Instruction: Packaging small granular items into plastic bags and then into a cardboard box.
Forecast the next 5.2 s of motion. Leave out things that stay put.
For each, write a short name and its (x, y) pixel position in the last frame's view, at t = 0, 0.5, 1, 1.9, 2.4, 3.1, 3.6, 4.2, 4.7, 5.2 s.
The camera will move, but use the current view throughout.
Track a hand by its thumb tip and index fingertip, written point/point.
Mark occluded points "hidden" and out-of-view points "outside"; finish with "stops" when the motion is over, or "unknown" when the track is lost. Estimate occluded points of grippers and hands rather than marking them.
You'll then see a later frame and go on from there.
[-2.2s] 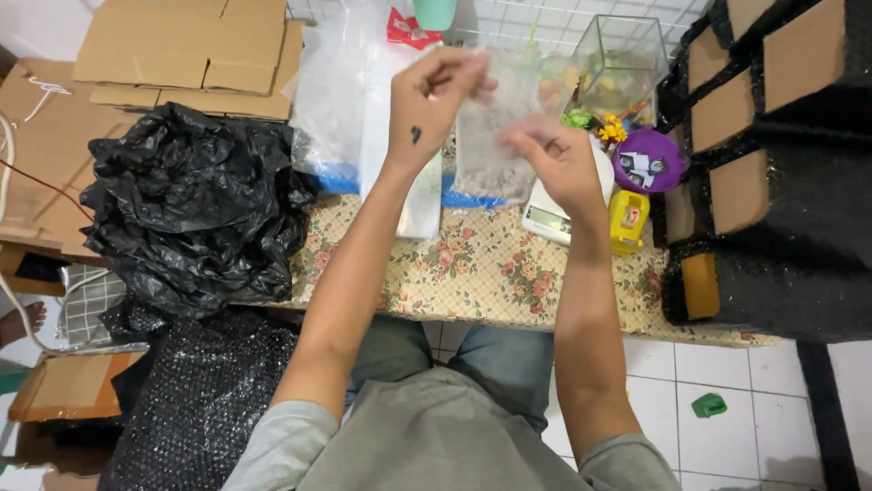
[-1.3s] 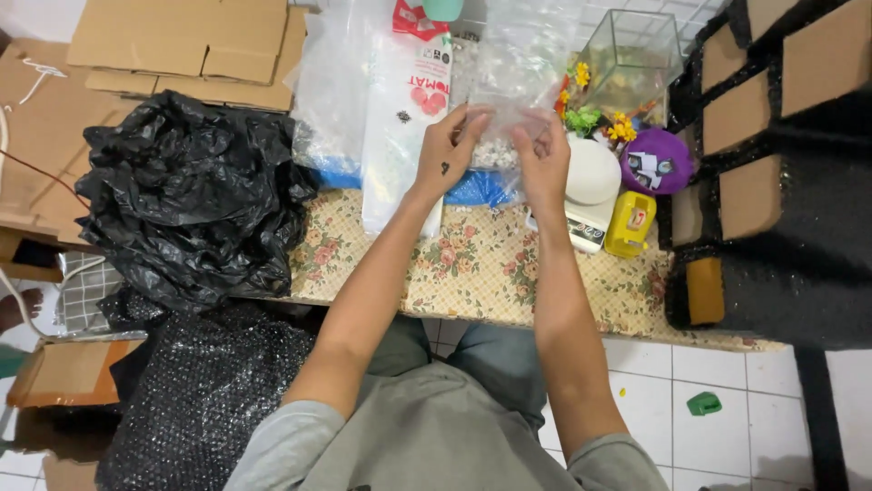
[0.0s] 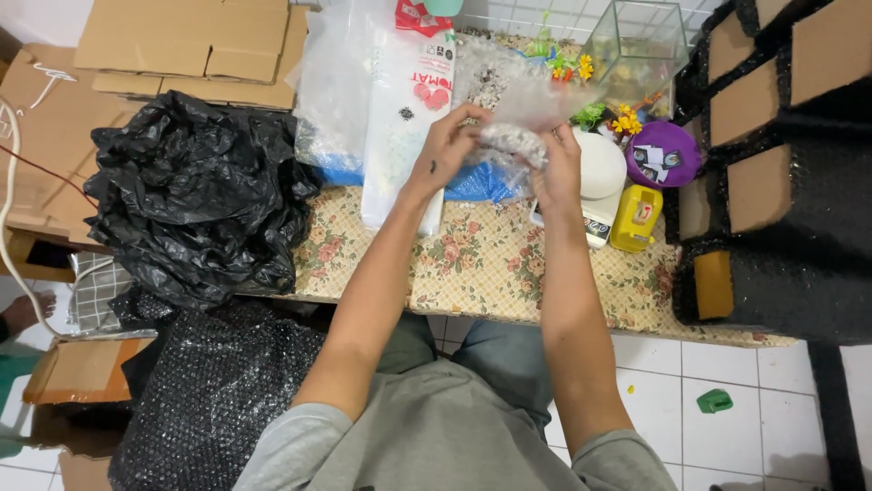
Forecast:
small clear bag of granules: (514, 139) (492, 127) (500, 131) (500, 133) (501, 132) (495, 125) (507, 131) (553, 149) (604, 153) (592, 170)
left hand: (474, 145)/(497, 123) (481, 112)/(477, 110) (497, 119)/(484, 107) (493, 125)/(491, 103) (499, 134)/(497, 97) (485, 114)/(468, 116) (498, 117)/(494, 112) (542, 166)/(542, 129) (584, 160)/(599, 147) (574, 167)/(581, 155)
right hand: (537, 136)/(543, 113) (534, 118)/(513, 113) (532, 115)/(523, 122) (526, 115)/(529, 107) (526, 124)/(531, 115) (518, 123)/(512, 111) (531, 112)/(529, 112) (580, 149)/(590, 138) (618, 162)/(641, 153) (613, 172)/(621, 163)

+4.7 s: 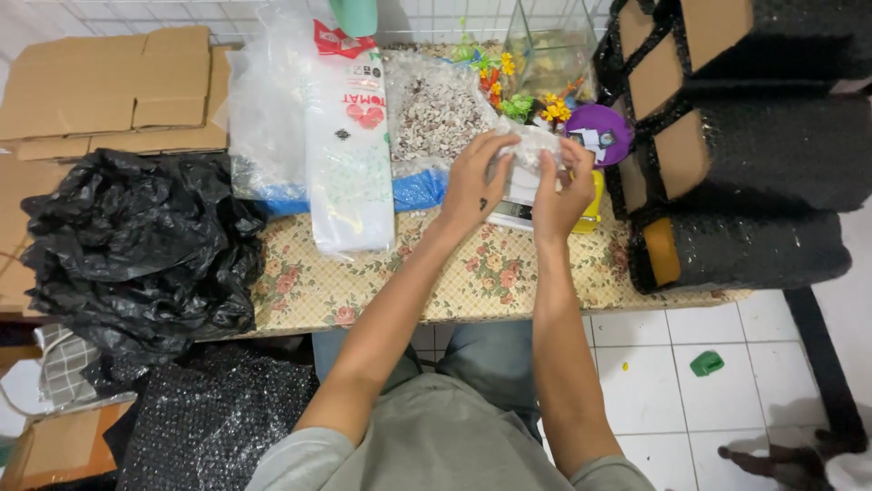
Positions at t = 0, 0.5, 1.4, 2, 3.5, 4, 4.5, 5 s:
black plastic bag: hidden hidden hidden (132, 263) (402, 91) (473, 130) (431, 169) (419, 153)
left hand: (511, 155)/(522, 140) (506, 163)/(511, 150) (104, 243)/(109, 231) (114, 275)/(120, 262) (396, 82)/(409, 79) (409, 140)/(412, 100) (423, 131)/(411, 126) (377, 127)/(391, 138)
right hand: (543, 152)/(561, 140) (542, 161)/(547, 151) (154, 232)/(129, 227) (155, 246)/(138, 244) (413, 117)/(428, 89) (551, 126)/(548, 111) (450, 116)/(439, 106) (423, 134)/(434, 123)

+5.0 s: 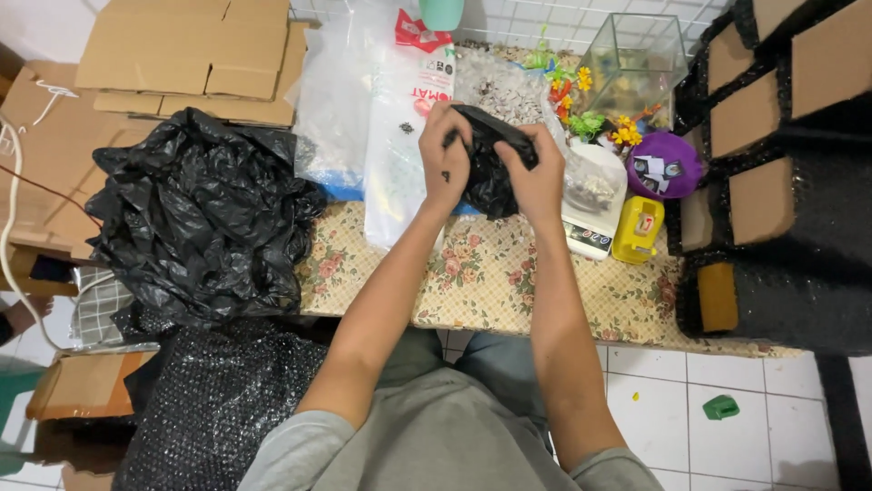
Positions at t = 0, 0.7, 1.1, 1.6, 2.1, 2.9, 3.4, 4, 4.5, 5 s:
black plastic bag: (490, 161) (509, 135) (514, 138) (495, 135) (518, 139) (498, 155) (494, 172) (500, 151) (503, 157) (506, 156)
left hand: (453, 129)/(467, 143) (486, 139)/(484, 121) (485, 136)/(489, 116) (459, 112)/(460, 93) (468, 132)/(473, 107) (481, 144)/(463, 128) (492, 156)/(505, 154) (489, 139)/(495, 142) (495, 149)/(492, 152) (489, 151)/(487, 147)
right hand: (496, 142)/(510, 133) (535, 127)/(556, 97) (565, 126)/(571, 104) (533, 129)/(543, 116) (584, 127)/(591, 116) (513, 166)/(548, 108) (518, 162)/(531, 123) (503, 165)/(499, 148) (516, 150)/(513, 133) (511, 166)/(513, 156)

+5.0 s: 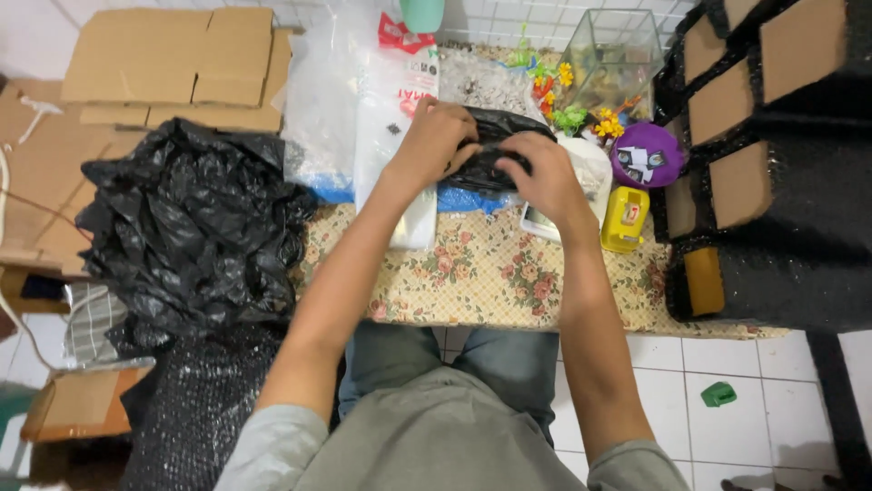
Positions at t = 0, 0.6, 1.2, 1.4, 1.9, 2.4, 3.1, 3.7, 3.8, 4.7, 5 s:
small clear bag of granules: (590, 166) (592, 171) (617, 165) (607, 133) (485, 151) (484, 155) hidden hidden hidden hidden hidden
black plastic bag: (490, 150) (502, 151) (502, 151) (502, 151) (502, 151) (491, 155) (496, 135) (475, 127) (478, 119) (533, 112) (520, 92)
left hand: (475, 148)/(473, 144) (570, 218)/(581, 182) (573, 176)/(582, 160) (532, 129)/(506, 71) (471, 142)/(464, 130) (449, 150)/(430, 104) (409, 56)/(412, 35) (461, 145)/(449, 129) (457, 137)/(454, 131) (521, 144)/(464, 92) (504, 126)/(485, 122)
right hand: (496, 161)/(498, 151) (582, 172)/(617, 158) (619, 172)/(635, 165) (615, 146)/(626, 137) (498, 142)/(504, 128) (547, 151)/(564, 136) (724, 47)/(727, 31) (508, 145)/(506, 132) (513, 128)/(513, 110) (582, 129)/(610, 118) (566, 120)/(589, 101)

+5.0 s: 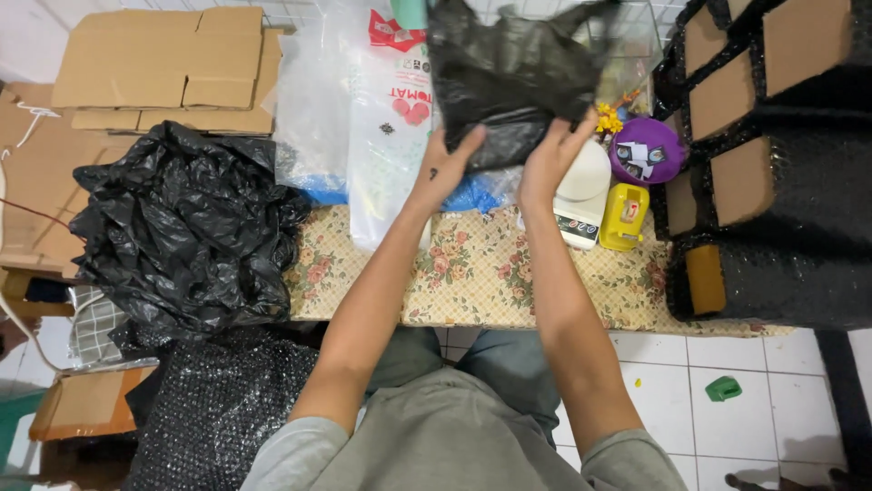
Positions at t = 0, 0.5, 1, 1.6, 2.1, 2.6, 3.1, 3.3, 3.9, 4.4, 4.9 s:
black plastic bag: (512, 87) (473, 94) (459, 93) (464, 96) (451, 100) (452, 127) (451, 134) (449, 126) (480, 124) (485, 105) (496, 79)
left hand: (498, 122)/(479, 118) (441, 99)/(434, 94) (436, 110)/(433, 90) (460, 104)/(444, 91) (451, 101)/(438, 89) (367, 36)/(424, 25) (463, 53)/(444, 27) (431, 19)/(456, 28) (385, 97)/(362, 9) (385, 39)/(374, 4) (467, 100)/(466, 98)
right hand: (563, 115)/(586, 95) (530, 120)/(531, 99) (484, 133)/(505, 106) (496, 153)/(510, 106) (485, 138)/(494, 117) (489, 152)/(506, 165) (497, 151)/(509, 163) (498, 153)/(507, 161) (535, 131)/(539, 115) (539, 130)/(540, 114) (533, 115)/(538, 94)

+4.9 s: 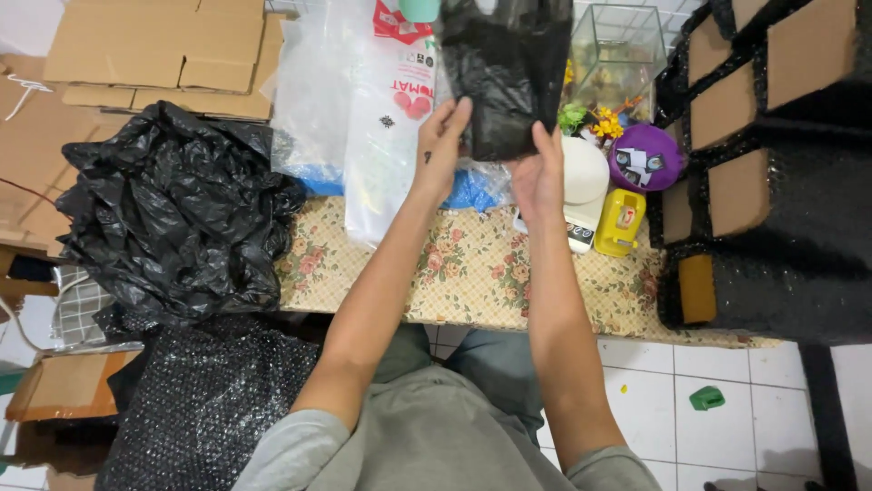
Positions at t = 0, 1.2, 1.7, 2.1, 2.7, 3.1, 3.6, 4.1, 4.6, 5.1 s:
black plastic bag: (504, 79) (519, 82) (510, 93) (507, 95) (511, 112) (525, 115) (463, 94) (471, 100) (473, 105) (480, 106)
left hand: (473, 99)/(472, 97) (510, 142)/(496, 115) (507, 140)/(478, 107) (506, 145)/(470, 93) (490, 144)/(490, 149) (515, 155)/(502, 135) (487, 139)/(472, 122) (469, 126)/(462, 96) (480, 124)/(477, 108) (483, 124)/(476, 117)
right hand: (539, 118)/(544, 97) (538, 122)/(532, 107) (543, 126)/(509, 122) (538, 127)/(521, 106) (538, 124)/(534, 128) (569, 130)/(583, 128) (504, 136)/(506, 112) (500, 136)/(501, 107) (498, 141)/(499, 130) (492, 137)/(485, 134)

